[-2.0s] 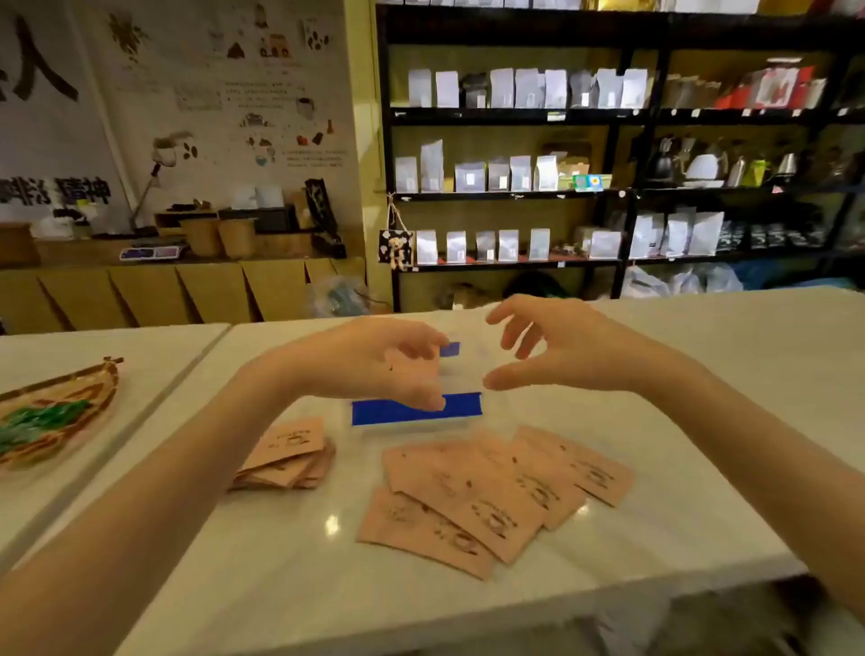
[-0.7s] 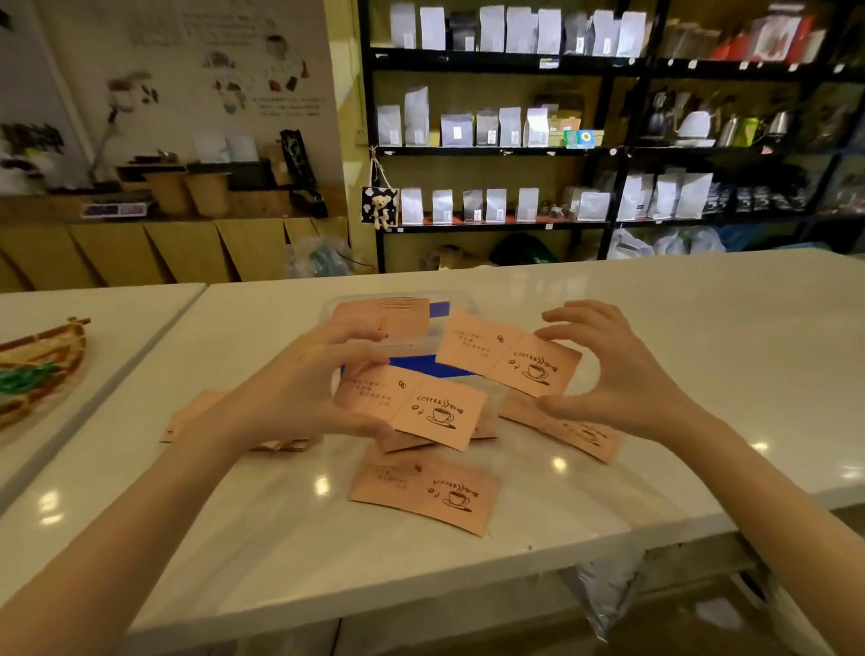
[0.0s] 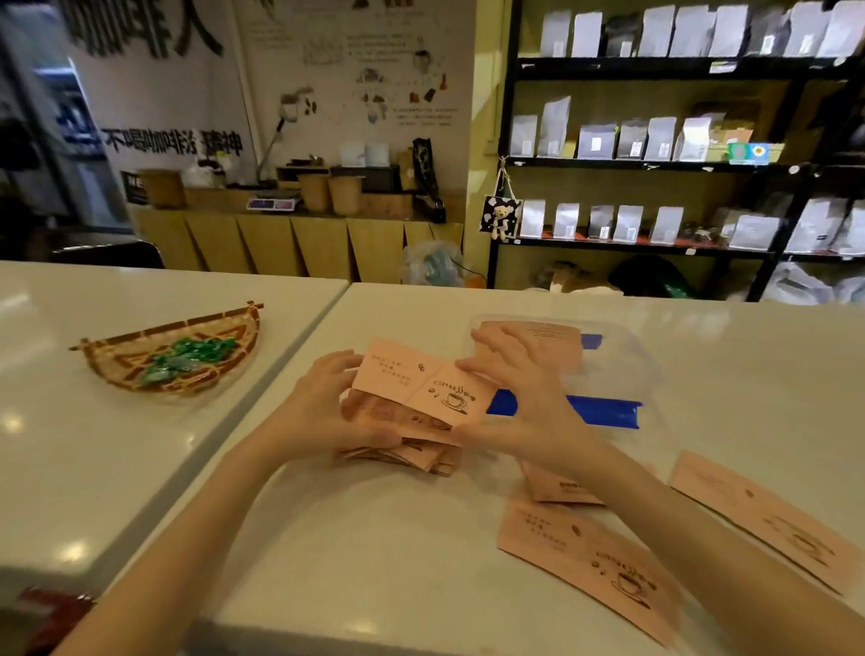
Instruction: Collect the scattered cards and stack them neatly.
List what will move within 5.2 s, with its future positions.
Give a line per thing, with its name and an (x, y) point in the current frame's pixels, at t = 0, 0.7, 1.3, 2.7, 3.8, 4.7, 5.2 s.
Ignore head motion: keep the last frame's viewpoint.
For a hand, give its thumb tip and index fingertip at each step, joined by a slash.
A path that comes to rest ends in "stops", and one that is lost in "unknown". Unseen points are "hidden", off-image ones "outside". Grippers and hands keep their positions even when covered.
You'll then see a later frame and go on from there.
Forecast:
brown card with coffee cup print: (423, 383) (432, 426) (432, 426) hidden hidden hidden hidden
brown card with coffee cup print: (589, 565) (589, 565) (593, 561) (414, 404) hidden hidden hidden
brown card with logo and text: (570, 484) (570, 484) (582, 474) (408, 354) (372, 407) stops
brown card with coffee cup print: (764, 518) (764, 518) (764, 518) (764, 518) (764, 518) (777, 518) (800, 457)
left hand: (405, 441)/(400, 367) (484, 461)/(479, 377) (579, 580)/(550, 441) (403, 424)/(393, 359) (632, 440)/(628, 334) (735, 519)/(722, 444) (747, 470)/(732, 366)
right hand: (449, 427)/(449, 357) (486, 431)/(479, 366) (637, 515)/(632, 438) (451, 390)/(459, 340) (595, 442)/(597, 350) (817, 577)/(791, 500) (842, 508)/(819, 428)

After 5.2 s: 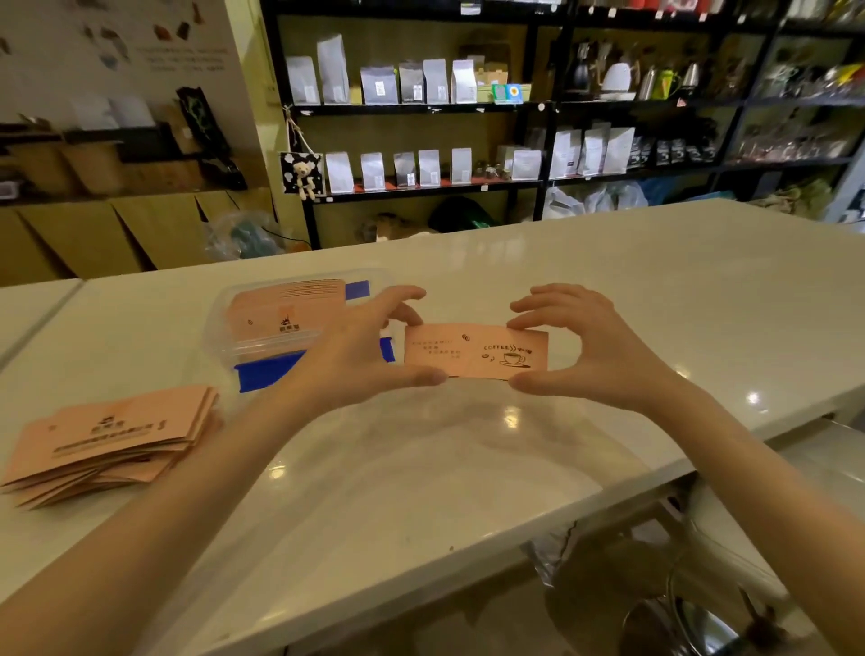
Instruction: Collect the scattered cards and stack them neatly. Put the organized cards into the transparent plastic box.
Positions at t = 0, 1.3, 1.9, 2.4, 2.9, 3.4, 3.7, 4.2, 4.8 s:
stack of brown paper cards: (111, 449) (111, 449) (140, 450) (131, 459) (121, 475) (183, 446) (245, 420) (256, 428) (254, 419)
brown card with coffee cup print: (476, 350) (48, 428) (112, 432) hidden hidden hidden hidden hidden hidden
left hand: (449, 372)/(433, 286) (32, 436)/(44, 386) (83, 432)/(104, 409) (71, 458)/(88, 431) (63, 486)/(80, 426) (152, 471)/(146, 404) (225, 445)/(211, 378) (208, 457)/(190, 383) (188, 444)/(202, 396)
right hand: (507, 381)/(498, 321) (115, 397)/(118, 363) (139, 425)/(182, 408) (122, 453)/(162, 429) (133, 487)/(160, 429) (209, 471)/(206, 394) (277, 443)/(276, 368) (286, 447)/(285, 362) (296, 428)/(296, 379)

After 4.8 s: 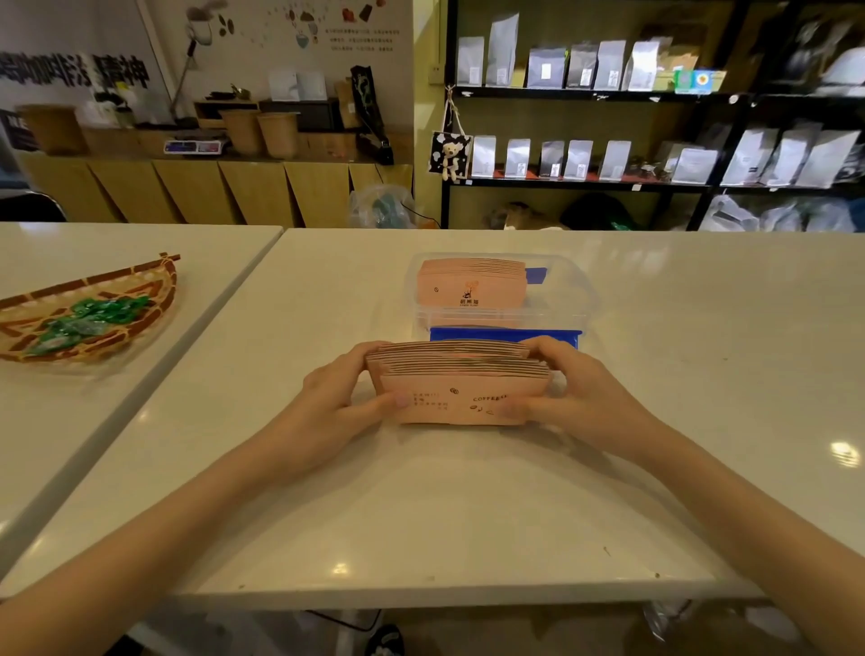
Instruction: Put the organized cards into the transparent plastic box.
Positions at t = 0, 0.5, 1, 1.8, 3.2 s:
stack of brown paper cards: (458, 383) (458, 381) (458, 378) (458, 386) (475, 280)
left hand: (410, 392)/(411, 350) (419, 401)/(421, 344) (419, 391)/(420, 338) (422, 386)/(388, 317) (439, 288)/(435, 263)
right hand: (493, 402)/(495, 354) (487, 411)/(493, 347) (469, 411)/(487, 340) (466, 413)/(468, 346) (505, 285)/(505, 251)

